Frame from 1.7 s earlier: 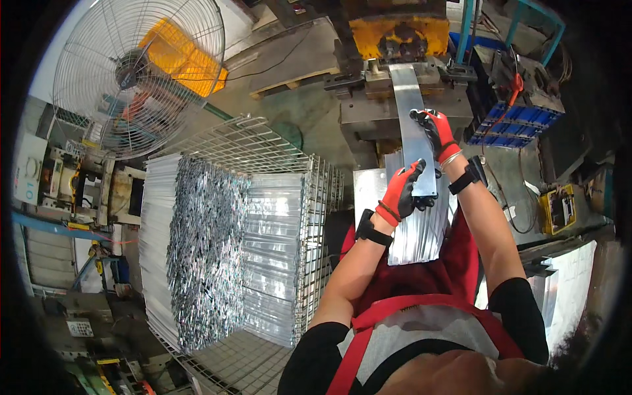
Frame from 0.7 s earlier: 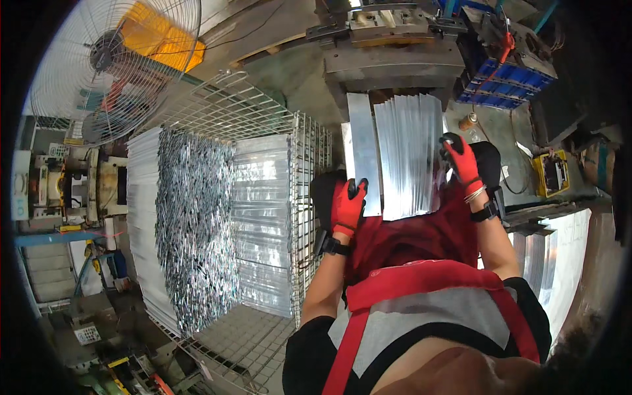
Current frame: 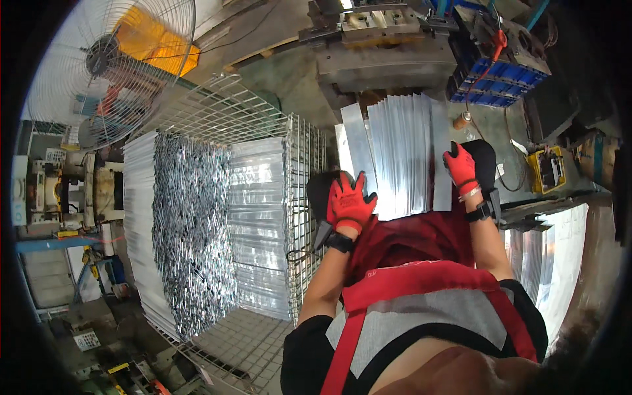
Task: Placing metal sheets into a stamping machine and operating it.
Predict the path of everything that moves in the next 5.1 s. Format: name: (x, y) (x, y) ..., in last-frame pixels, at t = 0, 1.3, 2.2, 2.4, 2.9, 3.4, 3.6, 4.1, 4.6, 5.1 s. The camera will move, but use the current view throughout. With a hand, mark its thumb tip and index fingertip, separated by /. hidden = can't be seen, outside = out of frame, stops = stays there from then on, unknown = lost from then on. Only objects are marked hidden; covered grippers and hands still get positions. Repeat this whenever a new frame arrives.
flat silver metal strip: (358, 155) (357, 136) stops
flat silver metal strip: (441, 156) (398, 59) (400, 64) (401, 71) (393, 104) (405, 63) (401, 57) (400, 60) (390, 70) (378, 158)
left hand: (375, 196)/(359, 173) (403, 103)/(413, 102) (415, 127)/(413, 105) (403, 130)/(407, 118) (364, 111)/(342, 84) (405, 117)/(411, 104) (403, 106)/(413, 101) (399, 102)/(408, 104) (404, 115)/(413, 111) (395, 201)/(401, 192)
right hand: (444, 153)/(453, 143) (405, 62)/(396, 61) (405, 64)/(398, 63) (408, 77)/(406, 68) (428, 125)/(420, 102) (407, 63)/(404, 64) (404, 59)/(400, 60) (401, 60)/(397, 61) (405, 62)/(402, 63) (421, 152)/(411, 146)

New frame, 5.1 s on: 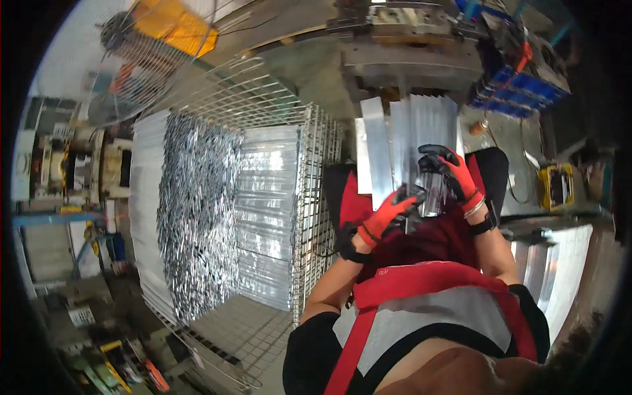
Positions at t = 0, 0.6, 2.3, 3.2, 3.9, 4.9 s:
flat silver metal strip: (406, 158) (380, 147) (377, 134) stops
flat silver metal strip: hidden (458, 147) (424, 73) (423, 77) (442, 101) (424, 79)
left hand: (411, 203)/(417, 193) (395, 181)/(369, 164) (428, 105)/(440, 109) (422, 117)/(428, 118) (405, 118)/(396, 102) (432, 114)/(440, 116)
right hand: (441, 155)/(431, 148) (453, 159)/(463, 144) (432, 64)/(423, 62) (431, 72)/(424, 68) (446, 82)/(448, 85) (428, 57)/(423, 57)

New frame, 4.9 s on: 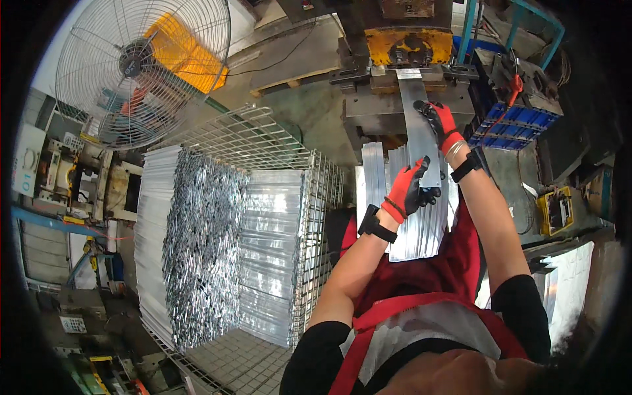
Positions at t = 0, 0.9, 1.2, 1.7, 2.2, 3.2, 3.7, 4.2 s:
flat silver metal strip: (419, 126) (422, 128) (425, 126) (424, 124) (387, 189) (377, 182) stops
flat silver metal strip: hidden hidden hidden hidden hidden (441, 173) (421, 126) (419, 122)
left hand: (423, 162)/(431, 163) (425, 171)/(430, 168) (428, 167)/(431, 171) (428, 166)/(433, 161) (389, 214)/(388, 209) (420, 226)/(428, 215) (420, 166)/(428, 168) (419, 158)/(427, 159)
right hand: (421, 105)/(417, 106) (429, 107)/(424, 107) (433, 106)/(426, 105) (425, 99)/(426, 107) (435, 179)/(426, 174) (451, 177)/(449, 170) (427, 114)/(427, 118) (422, 109)/(426, 119)

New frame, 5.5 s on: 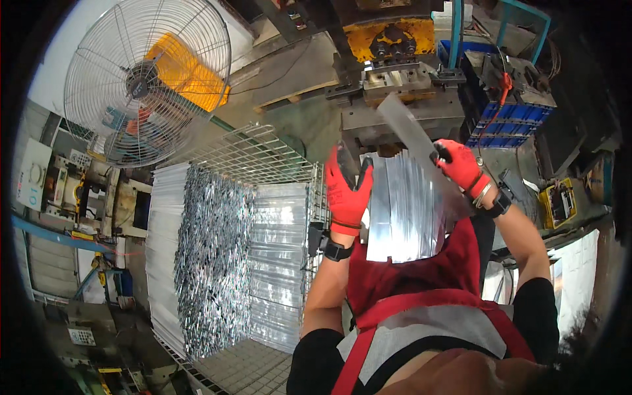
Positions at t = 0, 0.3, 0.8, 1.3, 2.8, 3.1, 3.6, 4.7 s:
flat silver metal strip: (423, 150) (413, 137) (408, 131) (409, 135) (375, 207) (374, 209) hidden hidden
bunch of punched metal strips: hidden hidden hidden hidden hidden hidden (386, 207) (350, 218)
left hand: (370, 167)/(347, 147) (412, 179)/(428, 182) (411, 161)/(427, 173) (411, 161)/(424, 171) (385, 246)/(369, 247) (384, 246)/(370, 242) (380, 255)/(379, 253) (359, 227)/(337, 196)
right hand: (436, 159)/(438, 152) (419, 124)/(426, 131) (415, 117)/(416, 122) (415, 118)/(414, 122) (436, 209)/(425, 208) (431, 209)/(421, 208) (408, 210)/(393, 205) (357, 244)/(348, 220)

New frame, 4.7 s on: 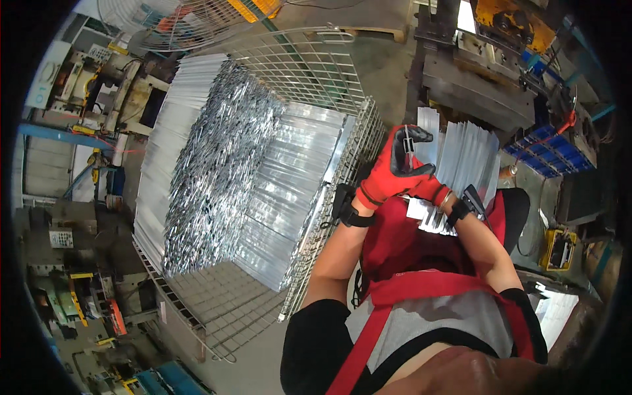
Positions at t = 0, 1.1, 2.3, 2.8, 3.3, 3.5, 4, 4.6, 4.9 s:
bunch of punched metal strips: (410, 163) (409, 176) (422, 173) (429, 180) (418, 177) (410, 176) (409, 179) (426, 178) (422, 174)
left hand: (432, 175)/(421, 132) (410, 147)/(437, 125) (368, 87)/(400, 87) (385, 94)/(414, 97) (360, 95)/(390, 93) (354, 102)/(377, 96) (357, 119)/(387, 106) (384, 108)/(418, 112) (382, 107)/(421, 114)
right hand: (397, 194)/(396, 165) (448, 210)/(428, 189) (441, 171)/(413, 183) (448, 170)/(420, 179) (447, 179)/(410, 191) (441, 197)/(405, 205) (434, 202)/(406, 202) (456, 202)/(419, 207) (453, 213)/(417, 221)

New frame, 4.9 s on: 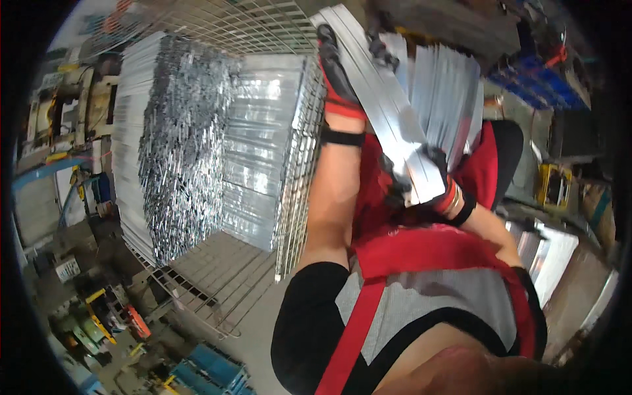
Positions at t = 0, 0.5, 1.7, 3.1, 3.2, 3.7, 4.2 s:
bunch of punched metal strips: (383, 105) (388, 86) (390, 85) (409, 63) stops
flat silver metal strip: hidden hidden (473, 115) (472, 27) (470, 25) (464, 27) (460, 30)
left hand: (322, 35)/(375, 35) (327, 32)/(406, 38) (389, 86)/(372, 77) (457, 63)/(469, 71) (463, 51)/(472, 69) (459, 56)/(463, 71) (457, 56)/(463, 69)
right hand: (431, 149)/(388, 162) (425, 171)/(392, 177) (472, 123)/(483, 114) (474, 25)/(471, 33) (475, 24)/(469, 26) (467, 27)/(462, 27) (466, 28)/(459, 27)

